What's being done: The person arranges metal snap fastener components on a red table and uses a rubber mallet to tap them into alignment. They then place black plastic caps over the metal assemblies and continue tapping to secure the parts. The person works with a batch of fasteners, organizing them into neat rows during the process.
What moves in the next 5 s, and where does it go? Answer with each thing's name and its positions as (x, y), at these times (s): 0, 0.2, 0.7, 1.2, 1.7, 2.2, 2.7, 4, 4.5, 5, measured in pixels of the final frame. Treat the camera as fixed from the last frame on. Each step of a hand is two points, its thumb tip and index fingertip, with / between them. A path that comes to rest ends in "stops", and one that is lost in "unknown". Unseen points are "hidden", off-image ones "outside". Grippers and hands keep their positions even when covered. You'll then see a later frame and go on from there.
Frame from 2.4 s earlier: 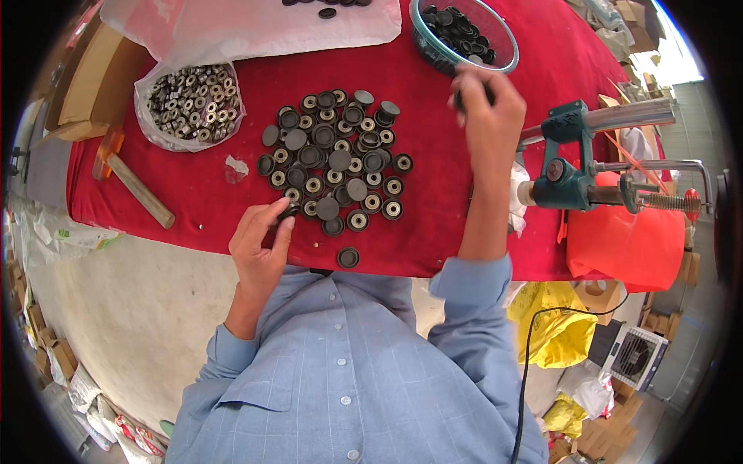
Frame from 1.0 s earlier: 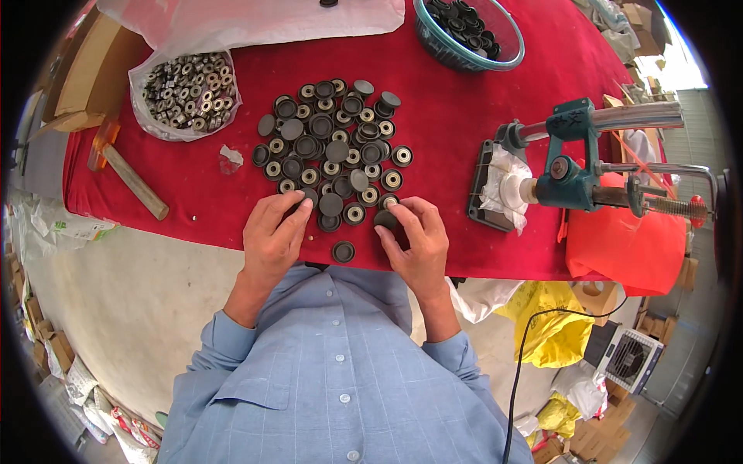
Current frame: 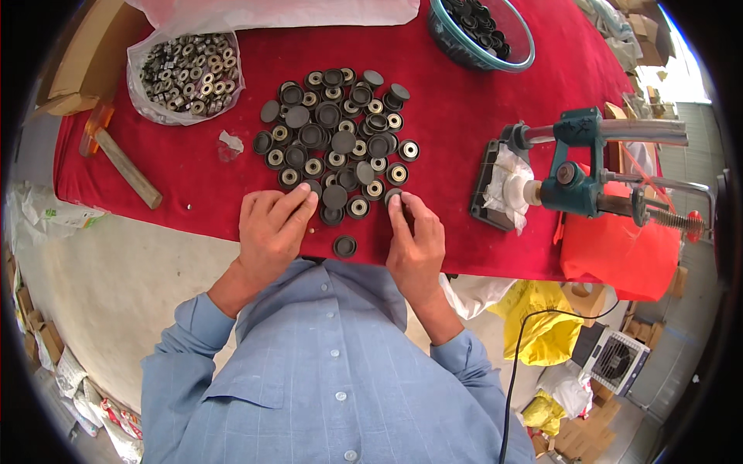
black plastic cap: (344, 246) (344, 246) (349, 251) (356, 204) (357, 211) stops
black plastic cap: (334, 197) (334, 197) (339, 202) (272, 188) (282, 180) (286, 175) (291, 176) (291, 184) stops
black plastic cap: (365, 173) (365, 173) (365, 173) (365, 173) (365, 173) (364, 171) (358, 166) (370, 185) stops
black plastic cap: (296, 157) (296, 157) (296, 157) (296, 157) (296, 157) (296, 157) (296, 157) (283, 157) (254, 172) (261, 162)
left hand: (303, 215)/(313, 196) (323, 212)/(328, 187) (330, 212)/(338, 187) (272, 202)/(269, 177) (281, 195)/(279, 170) (282, 190)/(291, 170) (282, 197)/(297, 177) (292, 162)/(286, 145) (255, 176)/(251, 160) (262, 177)/(261, 161)
right hand: (397, 222)/(393, 198) (395, 228)/(396, 200) (342, 254)/(350, 236) (361, 220)/(355, 205) (361, 237)/(356, 217) (363, 191)/(368, 165) (369, 176)/(371, 161) (376, 202)/(374, 187) (381, 209)/(375, 189) (385, 222)/(376, 191)

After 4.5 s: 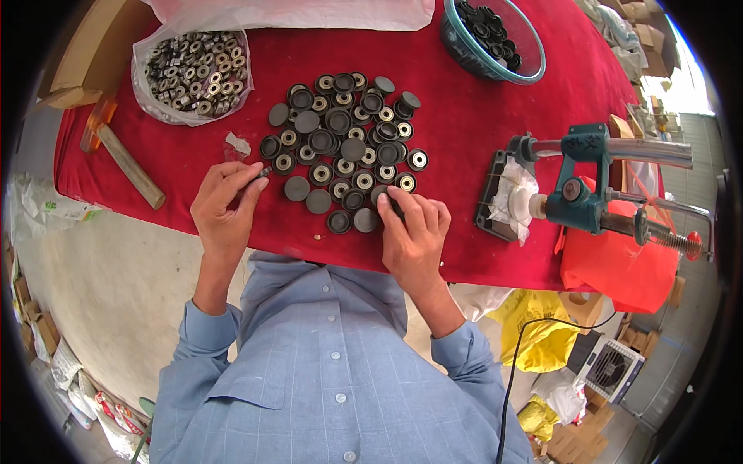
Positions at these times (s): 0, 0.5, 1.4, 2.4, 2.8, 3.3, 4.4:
black plastic cap: (260, 175) (268, 164) (287, 164) (281, 173) (281, 173) hidden hidden
black plastic cap: (353, 200) (353, 200) (354, 188) (340, 192) (344, 197) stops
black plastic cap: (271, 147) (271, 147) (271, 147) (261, 148) (264, 157) (323, 169) (323, 171)
black plastic cap: (339, 220) (339, 220) (339, 220) (339, 220) (337, 221) (332, 231) (363, 181)
left hand: (261, 179)/(258, 162) (268, 180)/(268, 164) (280, 183)/(287, 170) (261, 163)/(262, 138) (267, 164)/(261, 146) (315, 187)/(326, 171) (316, 192)/(322, 176)
right hand: (387, 216)/(382, 196) (390, 228)/(383, 198) (352, 202)/(354, 182) (351, 221)/(348, 199) (336, 230)/(343, 214) (333, 238)/(334, 219) (365, 212)/(362, 190)

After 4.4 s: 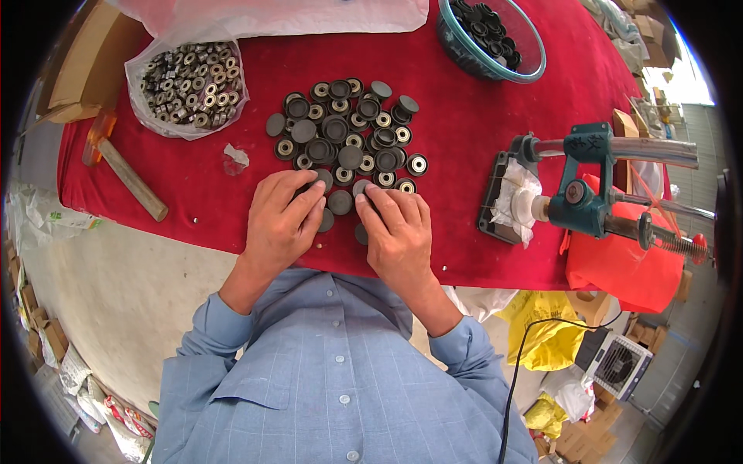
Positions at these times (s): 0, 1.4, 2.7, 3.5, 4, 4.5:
black plastic cap: (362, 189) (373, 200) stops
black plastic cap: (351, 157) (346, 156) (345, 177) stops
black plastic cap: (387, 160) (384, 174) hidden (382, 180) stops
black plastic cap: hidden (382, 154) (380, 155) (442, 187) (408, 189) (405, 189)
left hand: (316, 200)/(322, 184) (346, 178)/(351, 158) (338, 196)/(346, 176) (340, 192)/(345, 172) (333, 194)/(346, 172) (335, 208)/(346, 175)
right hand: (367, 219)/(362, 197) (389, 187)/(391, 179) (384, 170)/(390, 152) (430, 198)/(440, 181) (402, 202)/(410, 185) (410, 215)/(405, 188)

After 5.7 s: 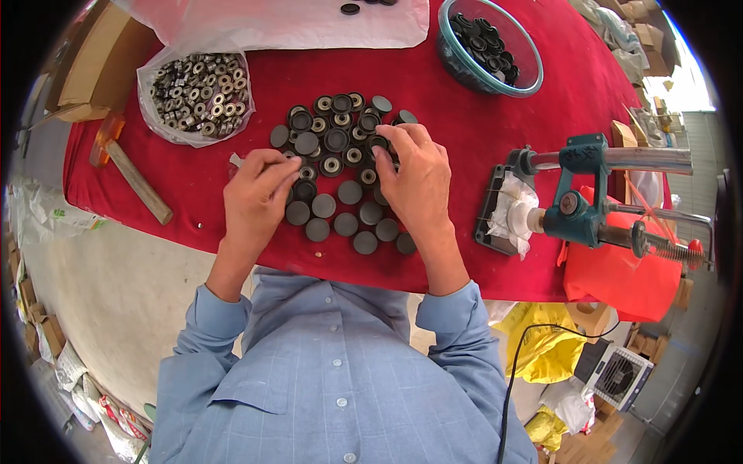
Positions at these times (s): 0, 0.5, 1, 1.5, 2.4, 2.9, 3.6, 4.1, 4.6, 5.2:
black plastic cap: (282, 165) (289, 160) (305, 171) (304, 173) stops
black plastic cap: (304, 189) (306, 191) (347, 162) (329, 166) (331, 174) stops
black plastic cap: (377, 146) (377, 146) hidden hidden (379, 148) (377, 158) (365, 175) stops
black plastic cap: (306, 143) (306, 143) (306, 143) (306, 143) (306, 143) (306, 143) (306, 141) (308, 144) (287, 157) (290, 157)
black plastic cap: (407, 117) (407, 117) (407, 117) (407, 117) (407, 117) (407, 117) (407, 117) (407, 117) (417, 127) (418, 177)
left hand: (293, 175)/(296, 158) (285, 173)/(287, 159) (297, 185)/(302, 171) (294, 187)/(300, 173) (307, 207)/(309, 181) (305, 210)/(310, 181) (308, 162)/(316, 142) (304, 158)/(304, 133) (286, 172)/(286, 153) (266, 183)/(292, 160)
right hand: (379, 151)/(380, 131) (314, 198)/(316, 178) (340, 174)/(343, 161) (340, 185)/(332, 169) (376, 159)/(382, 137) (378, 174)/(377, 158) (370, 205)/(368, 178) (406, 131)/(414, 110) (411, 136)/(421, 119) (415, 187)/(421, 172)

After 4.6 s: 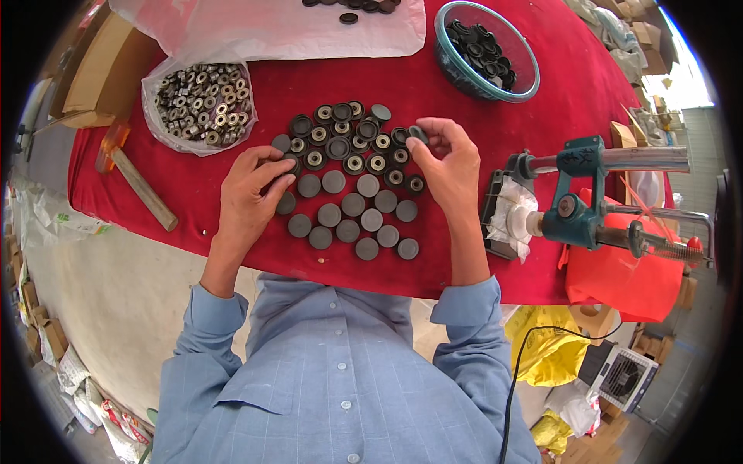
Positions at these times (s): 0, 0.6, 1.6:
black plastic cap: (417, 135) (418, 184) (411, 187)
left hand: (289, 180)/(289, 161) (270, 190)/(295, 168) (286, 156)/(283, 136)
right hand: (411, 143)/(420, 126) (415, 193)/(421, 178) (413, 153)/(419, 131)

